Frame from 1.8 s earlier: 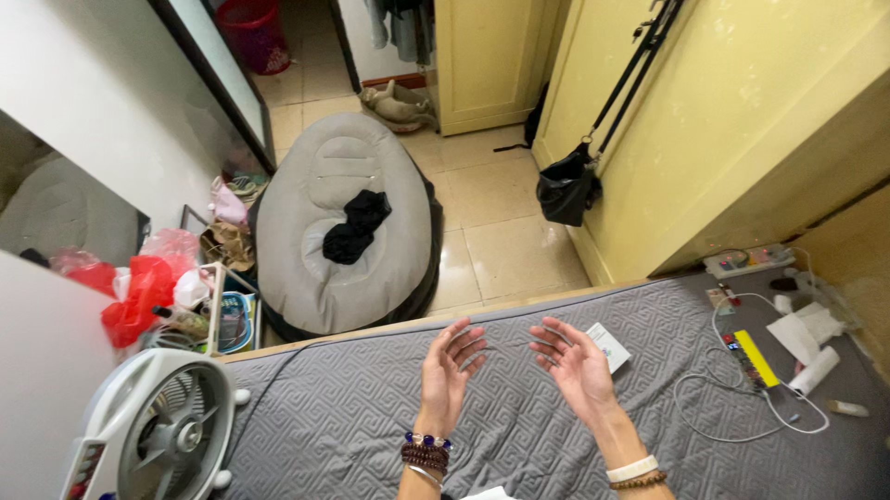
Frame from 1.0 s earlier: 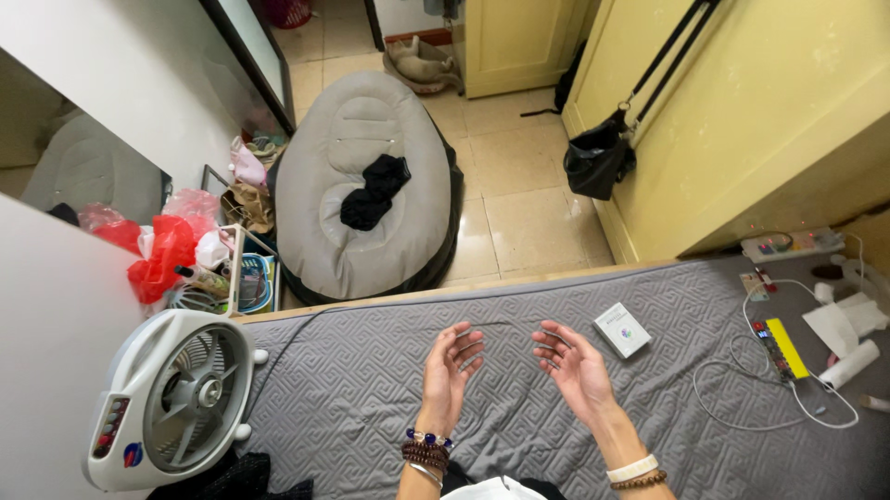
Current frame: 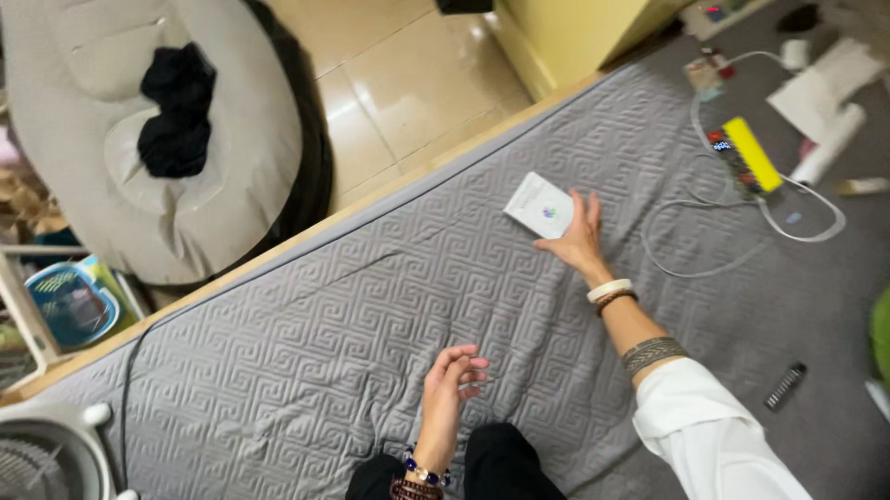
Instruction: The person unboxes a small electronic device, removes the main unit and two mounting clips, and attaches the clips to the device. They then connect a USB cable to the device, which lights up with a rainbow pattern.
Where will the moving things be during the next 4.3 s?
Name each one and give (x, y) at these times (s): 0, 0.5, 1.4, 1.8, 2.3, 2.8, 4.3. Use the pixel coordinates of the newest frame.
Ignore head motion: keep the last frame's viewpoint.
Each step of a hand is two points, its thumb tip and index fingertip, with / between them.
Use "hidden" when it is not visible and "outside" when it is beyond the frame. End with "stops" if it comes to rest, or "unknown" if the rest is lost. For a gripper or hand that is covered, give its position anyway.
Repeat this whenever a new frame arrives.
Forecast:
white product box: (541, 207) (541, 252) (364, 352) (298, 379) (270, 330) (334, 371) (311, 365)
left hand: (462, 360)/(475, 352) (438, 375)/(451, 366) (232, 490)/(238, 443) outside outside outside outside
right hand: (536, 247)/(576, 192) (527, 285)/(560, 238) outside/(310, 412) outside outside outside outside

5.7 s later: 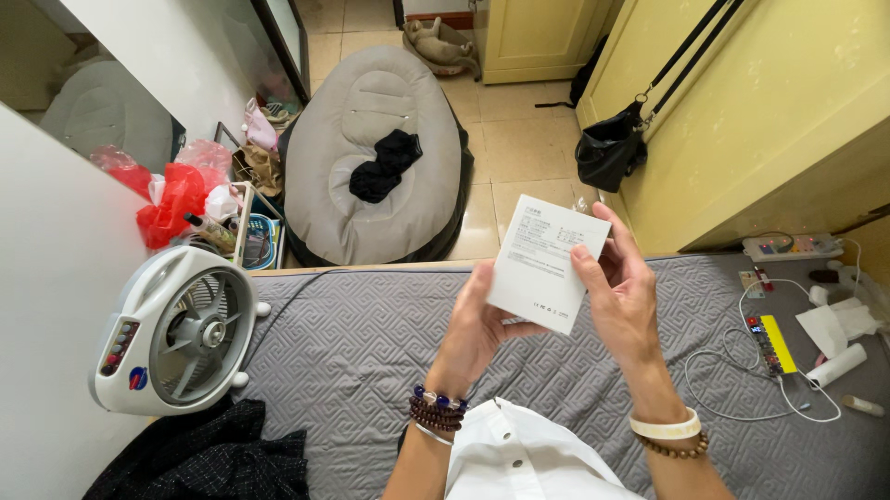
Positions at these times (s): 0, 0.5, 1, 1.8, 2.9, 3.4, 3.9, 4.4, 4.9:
white product box: (548, 264) (546, 268) (535, 267) (542, 267) (529, 266) (525, 261) (495, 268) stops
left hand: (480, 267)/(521, 263) (492, 265)/(535, 272) (511, 281)/(543, 281) (525, 299)/(515, 268) (535, 283)/(503, 246) (503, 269)/(473, 243) (469, 270)/(448, 261) (462, 275)/(451, 268) (465, 273)/(455, 261)
right hand: (577, 250)/(596, 207) (608, 242)/(601, 200) (568, 256)/(578, 226) (575, 249)/(587, 214) (550, 298)/(542, 254) (551, 276)/(550, 249) (531, 271)/(526, 282) (522, 269)/(539, 279) (534, 261)/(540, 265)

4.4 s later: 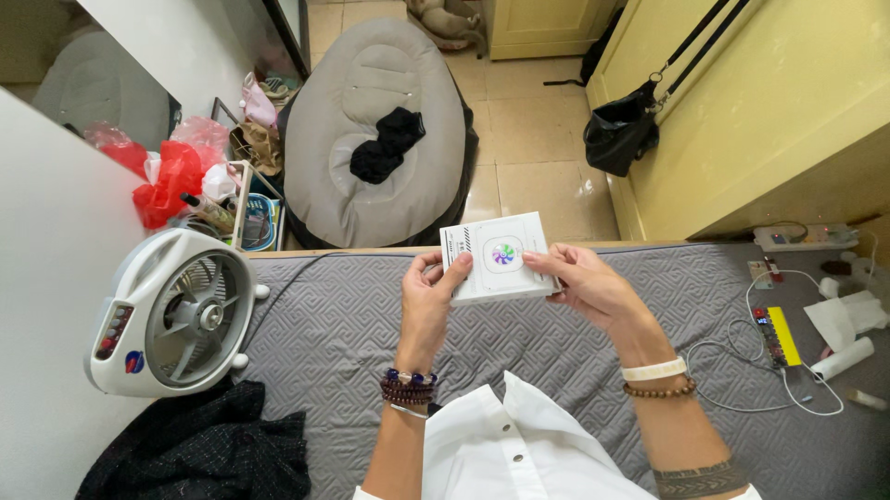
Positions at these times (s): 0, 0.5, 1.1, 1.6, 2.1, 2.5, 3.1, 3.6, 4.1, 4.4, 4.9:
white product box: (496, 257) (500, 255) (503, 256) (506, 261) (503, 256) (508, 256) (500, 250) (500, 253) (505, 257) (515, 252) (509, 248)
black tray with round device: hidden hidden hidden hidden hidden hidden hidden (545, 237) (523, 249) (525, 252) (520, 246)
left hand: (463, 259)/(452, 251) (466, 257)/(456, 244) (471, 259)/(458, 246) (468, 262)/(463, 247) (463, 262)/(458, 250) (471, 262)/(459, 250) (473, 255)/(459, 246) (512, 266)/(467, 248) (484, 252)/(498, 254) (478, 247)/(477, 242) (472, 230)/(477, 233)
right hand: (525, 254)/(541, 264) (537, 246)/(543, 250) (535, 251)/(554, 253) (538, 258)/(568, 261) (552, 244)/(563, 233) (550, 242)/(566, 230) (545, 245)/(550, 218) (524, 255)/(554, 215) (539, 229)/(539, 217) (558, 214)/(552, 226) (560, 219)/(508, 231)

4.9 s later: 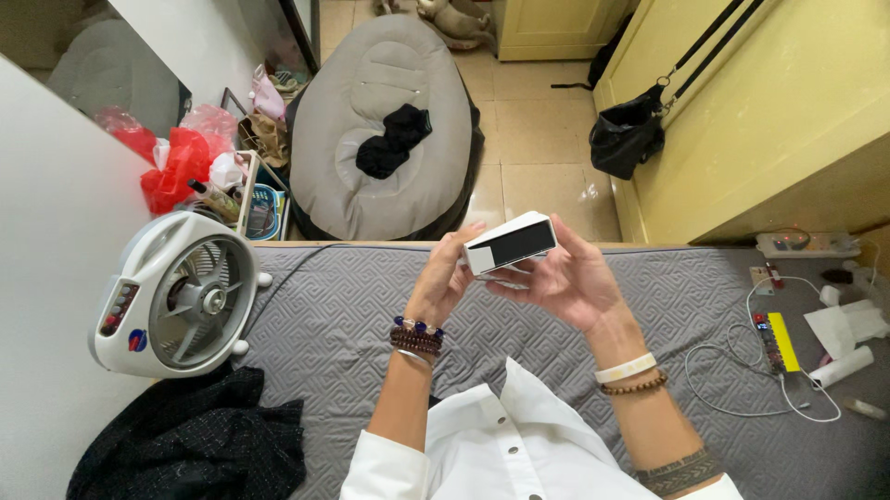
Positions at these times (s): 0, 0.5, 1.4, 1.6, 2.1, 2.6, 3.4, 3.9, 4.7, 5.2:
white product box: (509, 244) (519, 217) (534, 218) (531, 214) (509, 225) (496, 221) (478, 223) (482, 227) (477, 223) (473, 220)
black tray with round device: (520, 243) (526, 224) (538, 223) (531, 219) (511, 231) (518, 248) (518, 259) (519, 265) (521, 253) (522, 256)
left hand: (473, 226)/(478, 229) (449, 191)/(474, 208) (474, 228)/(470, 206) (474, 225)/(485, 210) (460, 237)/(463, 208) (483, 257)/(440, 189) (469, 238)/(430, 217) (470, 236)/(433, 217) (491, 250)/(428, 210) (485, 252)/(425, 208)
right hand: (560, 216)/(508, 227) (573, 211)/(520, 208) (600, 213)/(517, 218) (590, 214)/(511, 224) (566, 214)/(545, 211) (540, 222)/(554, 215) (523, 237)/(523, 224) (529, 240)/(522, 221) (525, 246)/(532, 225) (533, 251)/(541, 230)

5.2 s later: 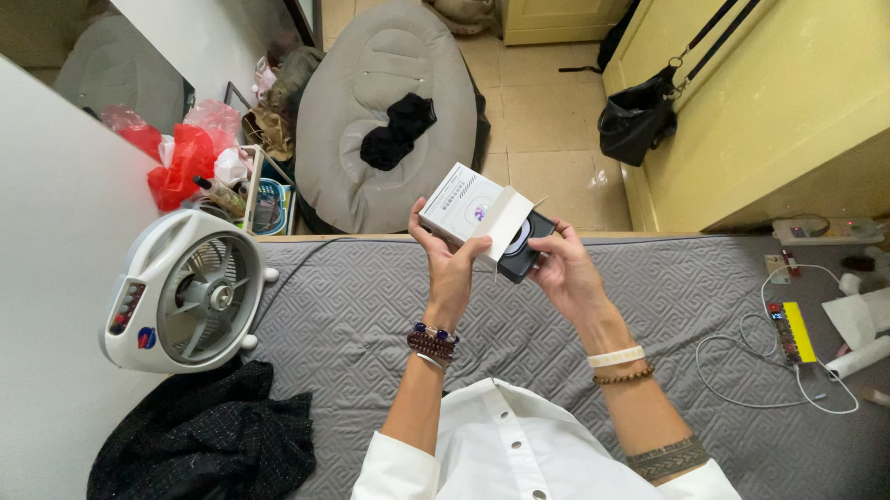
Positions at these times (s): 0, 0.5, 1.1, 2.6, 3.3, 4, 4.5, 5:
white product box: (473, 211) (477, 206) (466, 199) (450, 192) (470, 258) (440, 309) (448, 295) (430, 302)
black tray with round device: (524, 246) (534, 246) (535, 244) (551, 253) (561, 245) (535, 265) (526, 268) (521, 265)
black and blue warranty card: hidden hidden (513, 238) (528, 242) (546, 245) (525, 266) (518, 270) (516, 264)
left hand: (486, 243)/(424, 200) (495, 242)/(431, 194) (481, 236)/(416, 190) (463, 226)/(396, 187) (481, 262)/(439, 230) (452, 303)/(418, 279) (469, 285)/(449, 250) (500, 263)/(508, 261)
right hand: (535, 241)/(544, 220) (534, 232)/(543, 222) (537, 234)/(549, 222) (557, 248)/(570, 233) (571, 245)/(581, 230) (542, 265)/(550, 252) (533, 266)/(538, 255) (531, 261)/(547, 242)

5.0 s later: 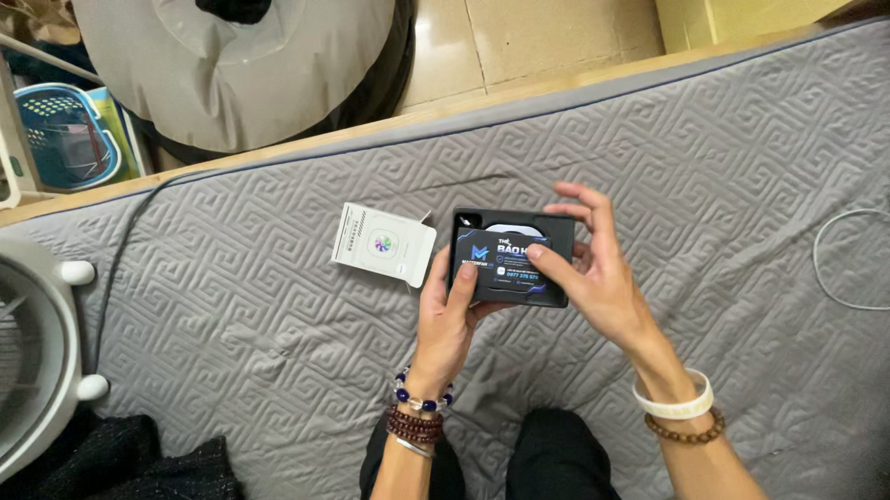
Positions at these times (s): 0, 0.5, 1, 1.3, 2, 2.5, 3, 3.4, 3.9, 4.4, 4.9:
black tray with round device: (512, 258) (569, 262) hidden hidden hidden hidden hidden outside (607, 463) (450, 432) (462, 445)
black and blue warranty card: (502, 261) (590, 289) hidden hidden hidden hidden hidden hidden (536, 235) (471, 256) (467, 280)
left hand: (466, 263)/(480, 241) (499, 281)/(508, 231) unknown
right hand: (537, 254)/(562, 194) (609, 332)/(662, 247) unknown

